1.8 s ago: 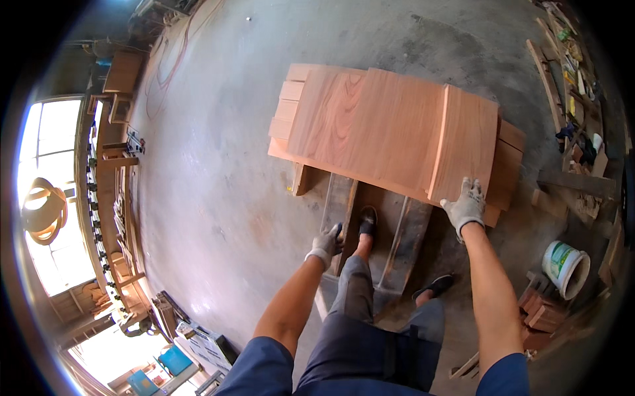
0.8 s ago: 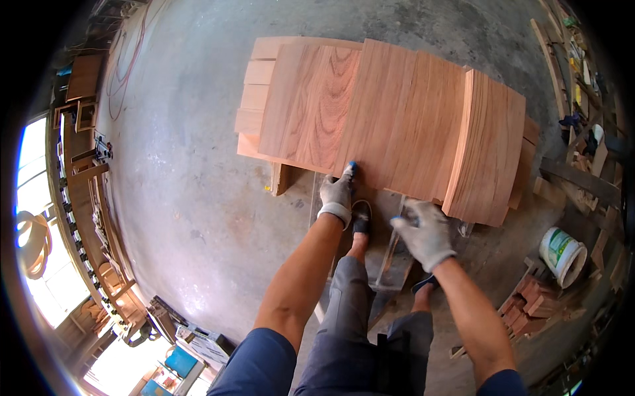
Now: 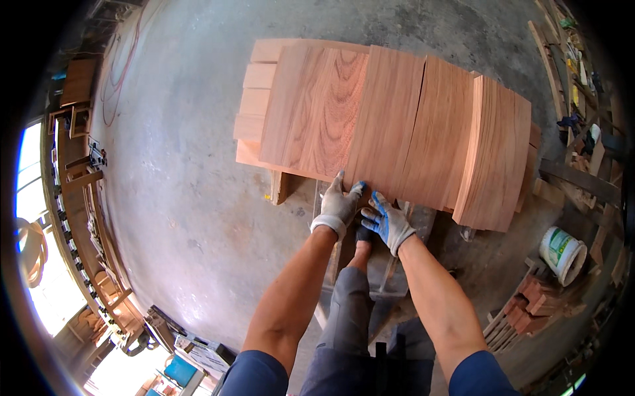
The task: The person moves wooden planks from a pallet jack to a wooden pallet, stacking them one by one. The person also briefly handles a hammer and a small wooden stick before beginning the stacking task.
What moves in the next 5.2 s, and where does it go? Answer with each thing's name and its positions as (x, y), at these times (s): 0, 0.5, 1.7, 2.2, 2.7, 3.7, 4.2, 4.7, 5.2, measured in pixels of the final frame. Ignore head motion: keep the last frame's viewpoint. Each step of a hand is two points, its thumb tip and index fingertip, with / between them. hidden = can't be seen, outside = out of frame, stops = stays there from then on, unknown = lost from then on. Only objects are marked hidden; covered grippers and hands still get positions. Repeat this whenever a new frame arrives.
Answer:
reddish wooden plank: (387, 121) (365, 172) (470, 321) (499, 334) (537, 324) stops
reddish wooden plank: (439, 134) (439, 134) (439, 134) (439, 134) (439, 134) (439, 134) (439, 134) (434, 133) (415, 173)
left hand: (358, 185)/(347, 177) (354, 205)/(353, 203) (464, 334)/(456, 332) (439, 318)/(434, 313) (411, 309)/(408, 303) (372, 251)/(373, 250) (370, 281)/(361, 269) (400, 180)/(381, 170) (380, 234)/(374, 227)
right hand: (378, 196)/(373, 193) (372, 229)/(373, 223) (461, 348)/(451, 339) (492, 358)/(490, 350) (499, 334)/(494, 334) (458, 251)/(457, 241) (424, 188)/(419, 189) (426, 188)/(420, 189) (396, 250)/(399, 241)

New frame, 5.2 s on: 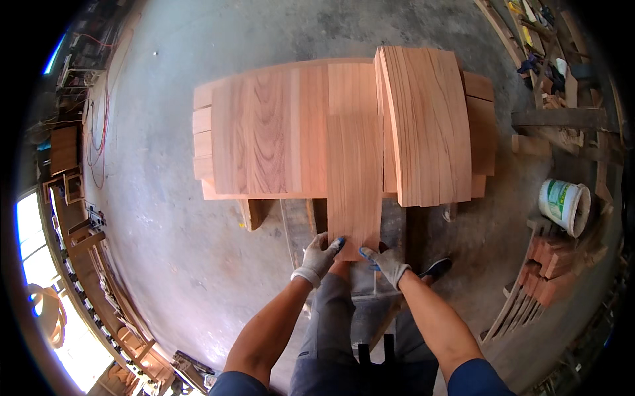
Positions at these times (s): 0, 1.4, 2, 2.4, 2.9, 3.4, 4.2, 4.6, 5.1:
reddish wooden plank: (354, 168) (520, 286) (566, 258) stops
pale reddish wooden plank: (230, 136) (230, 136) (230, 136) (230, 136) (230, 136) (230, 136) (236, 140) (211, 138) (268, 138)
left hand: (340, 237)/(336, 231) (481, 311)/(475, 303) (436, 319)/(428, 313) (406, 312)/(402, 306) (299, 269)/(302, 269) (255, 218)/(265, 223) (232, 184)/(239, 182) (213, 186)/(218, 181) (275, 191)/(282, 191)
right hand: (362, 249)/(368, 240) (519, 311)/(507, 301) (499, 289)/(497, 287) (439, 308)/(439, 302) (378, 270)/(377, 263) (406, 138)/(432, 109) unknown

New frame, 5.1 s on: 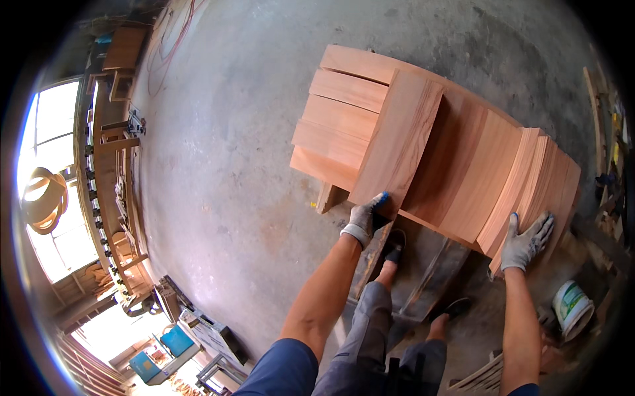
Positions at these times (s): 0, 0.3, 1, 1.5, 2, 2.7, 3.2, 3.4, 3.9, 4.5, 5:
pale reddish wooden plank: (398, 142) (402, 143) (379, 175) (379, 267) (454, 349) (477, 384) (507, 377) stops
wooden plank with wavy dark grain: (402, 156) (402, 166) (401, 187) (392, 268) hidden hidden hidden hidden hidden hidden hidden
left hand: (382, 197)/(387, 199) (367, 184)/(377, 185) (346, 222)/(353, 218) (346, 313)/(363, 307) (416, 362)/(416, 361) (447, 366)/(441, 362) (419, 345)/(420, 342) (431, 366)/(430, 362) (431, 340)/(427, 334) (390, 234)/(381, 229) (402, 187)/(400, 189)

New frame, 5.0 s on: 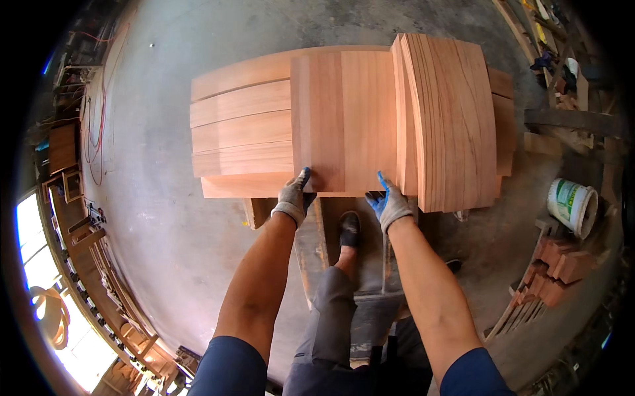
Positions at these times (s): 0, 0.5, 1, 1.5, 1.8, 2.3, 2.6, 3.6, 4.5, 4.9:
light orange wooden plank: (369, 121) (367, 175) (490, 338) (533, 345) (551, 337) (562, 335) (562, 335) (562, 335) hidden hidden
striped brown wooden plank: (319, 122) (292, 190) (398, 343) (501, 339) (506, 337) (514, 345) (502, 341) (545, 310) stops
left hand: (304, 170)/(307, 173) (256, 239)/(264, 240) (311, 336)/(316, 333) (406, 342)/(406, 336) (424, 334)/(422, 329) (482, 349)/(475, 341) (480, 349)/(476, 339) (457, 329)/(449, 321) (284, 323)/(277, 316) (360, 356)/(354, 351)
right hand: (381, 173)/(380, 176) (356, 232)/(354, 229) (442, 343)/(433, 338) (497, 335)/(490, 335) (522, 328)/(519, 327) (470, 345)/(470, 338) (483, 346)/(476, 338) (444, 342)/(439, 340) (461, 337)/(458, 334) (514, 307)/(513, 308)

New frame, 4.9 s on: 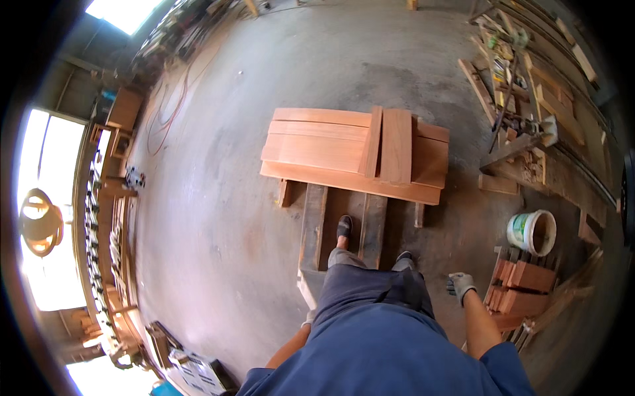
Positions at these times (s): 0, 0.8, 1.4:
left hand: (325, 306)/(321, 306) (304, 260)/(306, 261) (322, 284)/(321, 285)
right hand: (451, 275)/(450, 277) (407, 251)/(408, 252) (428, 228)/(428, 230)

